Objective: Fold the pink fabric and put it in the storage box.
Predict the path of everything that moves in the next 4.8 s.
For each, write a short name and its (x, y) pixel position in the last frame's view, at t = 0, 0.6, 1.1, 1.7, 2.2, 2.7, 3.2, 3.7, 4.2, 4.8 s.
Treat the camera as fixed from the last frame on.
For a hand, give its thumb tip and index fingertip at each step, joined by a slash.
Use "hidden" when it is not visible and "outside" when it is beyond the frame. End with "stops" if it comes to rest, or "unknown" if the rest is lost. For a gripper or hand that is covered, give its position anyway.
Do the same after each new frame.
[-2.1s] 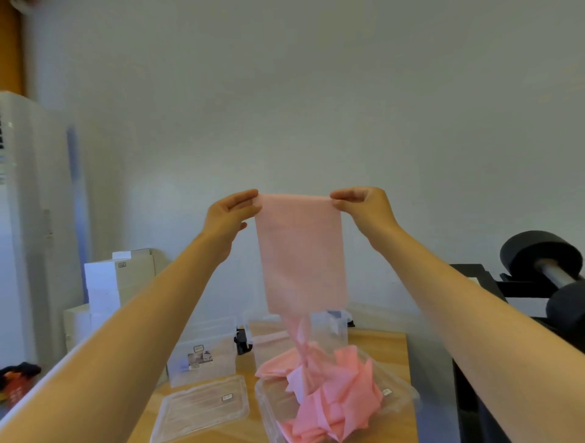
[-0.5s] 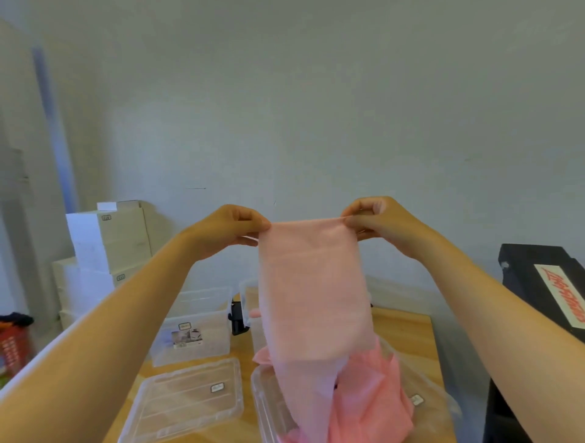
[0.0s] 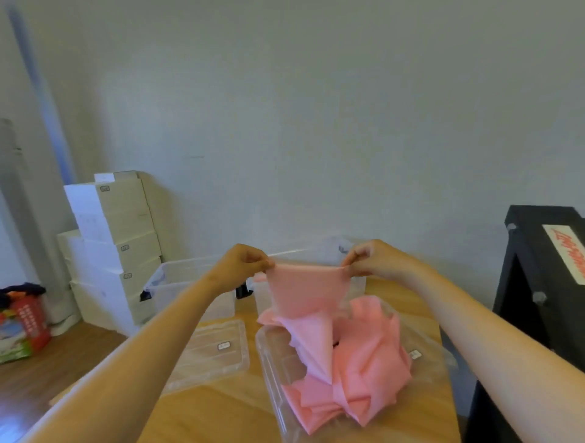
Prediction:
long pink fabric strip: (307, 311) (312, 362) (313, 357) (298, 262) (309, 221) (290, 285) (284, 280) (289, 260) (292, 322) (307, 388)
left hand: (270, 264)/(269, 273) (283, 328)/(284, 321) (283, 310)/(284, 308) (276, 167)/(275, 168) (270, 55)/(268, 61) (275, 198)/(281, 195) (268, 181)/(267, 187) (272, 176)/(269, 176) (265, 292)/(261, 289) (282, 336)/(283, 324)
right hand: (346, 274)/(342, 271) (327, 307)/(323, 304) (317, 292)/(317, 294) (337, 166)/(330, 166) (350, 40)/(351, 42) (324, 194)/(316, 199) (320, 177)/(321, 181) (326, 165)/(321, 170) (320, 268)/(318, 267) (322, 318)/(319, 310)

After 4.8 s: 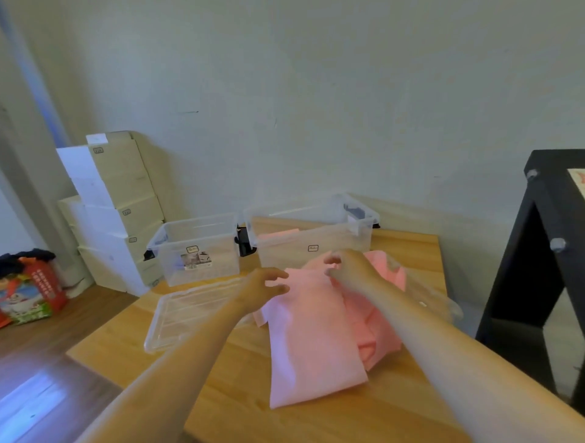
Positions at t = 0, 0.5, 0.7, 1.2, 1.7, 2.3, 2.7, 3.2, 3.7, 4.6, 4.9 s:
long pink fabric strip: (313, 336) (314, 343) (313, 341) (301, 265) (310, 210) (292, 227) (298, 223) (302, 269) (307, 336) (295, 291) (304, 259)
left hand: (287, 289)/(288, 278) (287, 289)/(284, 275) (283, 284)/(283, 281) (271, 168)/(262, 175) (265, 63)/(264, 58) (249, 84)/(242, 94) (249, 79)/(250, 83) (269, 175)/(267, 176) (269, 282)/(273, 286) (269, 211)/(267, 212) (275, 153)/(268, 146)
right hand: (327, 272)/(324, 264) (316, 285)/(312, 277) (318, 277)/(314, 277) (322, 163)/(323, 176) (334, 29)/(327, 36) (320, 83)/(316, 94) (330, 56)/(330, 66) (321, 163)/(319, 168) (332, 274)/(334, 277) (301, 203)/(302, 203) (317, 133)/(314, 132)

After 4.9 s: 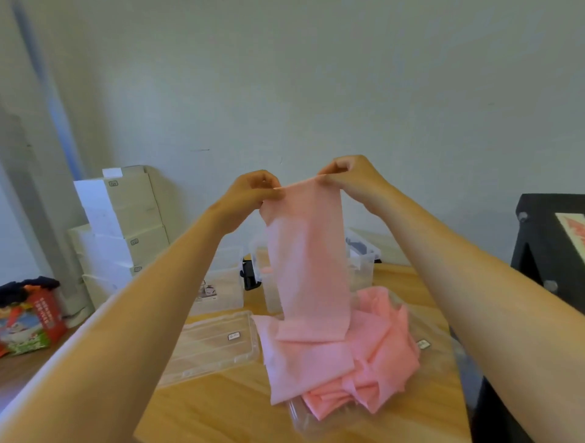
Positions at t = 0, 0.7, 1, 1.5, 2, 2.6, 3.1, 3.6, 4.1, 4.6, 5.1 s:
long pink fabric strip: (309, 297) (317, 378) (318, 380) (317, 383) (325, 378) (318, 310) (337, 315) (319, 298) (328, 362) (345, 423) (340, 401)
left hand: (282, 198)/(277, 193) (301, 348)/(301, 342) (304, 345)/(301, 344) (307, 331)/(302, 340) (317, 326)/(308, 342) (292, 174)/(285, 155) (285, 188)/(284, 184) (278, 195)/(274, 188) (293, 368)/(294, 367) (296, 427)/(298, 432) (314, 331)/(316, 331)
right hand: (320, 181)/(318, 180) (330, 324)/(333, 314) (337, 323)/(340, 314) (332, 323)/(335, 328) (357, 297)/(357, 299) (395, 145)/(393, 138) (380, 180)/(376, 175) (356, 188)/(353, 184) (379, 358)/(375, 356) (405, 402)/(407, 395) (369, 307)/(367, 303)

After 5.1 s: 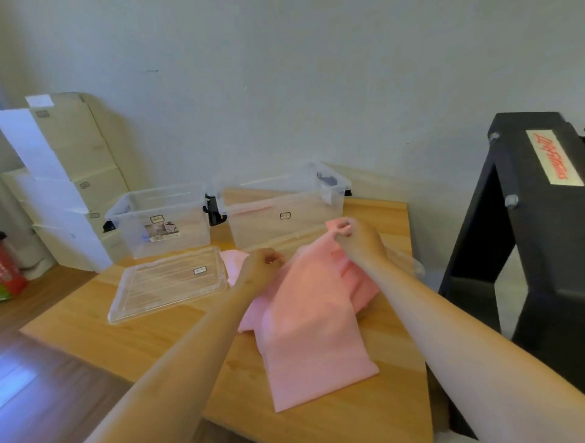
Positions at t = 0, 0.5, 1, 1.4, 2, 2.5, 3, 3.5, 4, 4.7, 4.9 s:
long pink fabric strip: (306, 320) (310, 316) (306, 327) (299, 330) (276, 344) (279, 345) (293, 347) (303, 357) (308, 354) (313, 352) (316, 349)
left hand: (281, 259)/(284, 260) (295, 250)/(297, 252) (278, 275)/(269, 271) (280, 300)/(275, 284) (271, 313)/(263, 304) (264, 399)/(259, 383) (279, 340)/(266, 340) (295, 331)/(293, 303) (287, 323)/(284, 323) (268, 323)/(265, 311) (248, 314)/(266, 311)
right hand: (336, 234)/(335, 229) (329, 226)/(327, 226) (331, 264)/(333, 259) (321, 278)/(321, 272) (284, 346)/(283, 339) (297, 371)/(300, 357) (298, 341)/(312, 352) (320, 353)/(332, 343) (327, 311)/(321, 309) (357, 295)/(360, 303) (365, 283)/(360, 304)

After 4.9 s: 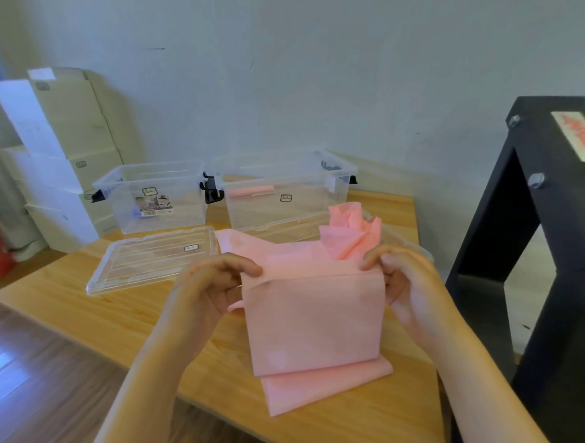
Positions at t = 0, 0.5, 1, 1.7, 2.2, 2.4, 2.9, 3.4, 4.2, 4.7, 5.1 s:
left hand: (238, 277)/(259, 276) (269, 284)/(257, 280) (261, 277)/(264, 277) (248, 280)/(253, 265) (257, 269)/(257, 272) (250, 273)/(252, 255) (242, 272)/(251, 262) (251, 270)/(252, 256) (261, 277)/(256, 268) (273, 268)/(270, 263) (263, 264)/(268, 260)
right hand: (372, 255)/(367, 272) (351, 272)/(353, 279) (347, 275)/(349, 276) (371, 265)/(368, 263) (348, 271)/(344, 257) (351, 271)/(345, 266) (366, 266)/(357, 257) (356, 268)/(352, 252) (356, 276)/(352, 267) (355, 264)/(352, 259) (361, 258)/(349, 259)

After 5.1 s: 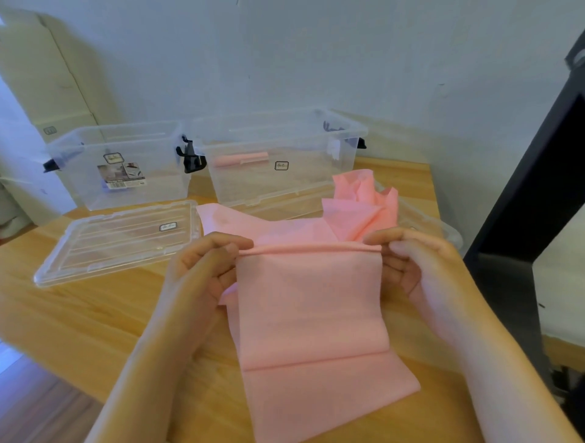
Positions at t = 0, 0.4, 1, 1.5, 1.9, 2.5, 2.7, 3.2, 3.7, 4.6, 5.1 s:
long pink fabric strip: (313, 318) (320, 320) (322, 319) (325, 315) (326, 313) (330, 316) (332, 315) (329, 315) (328, 314) (320, 318) (322, 320)
left hand: (247, 253)/(254, 247) (262, 263)/(262, 251) (245, 250)/(266, 257) (269, 261)/(266, 253) (273, 262)/(261, 249) (277, 261)/(276, 245) (277, 251)/(281, 246) (281, 258)/(277, 248) (288, 255)/(271, 255) (273, 263)/(274, 257) (274, 267)/(279, 255)
right hand: (379, 243)/(364, 245) (367, 252)/(363, 238) (374, 250)/(369, 247) (383, 249)/(370, 241) (392, 255)/(378, 245) (384, 256)/(380, 244) (388, 251)/(386, 247) (381, 257)/(375, 243) (384, 255)/(374, 249) (372, 257)/(367, 253) (370, 263)/(362, 250)

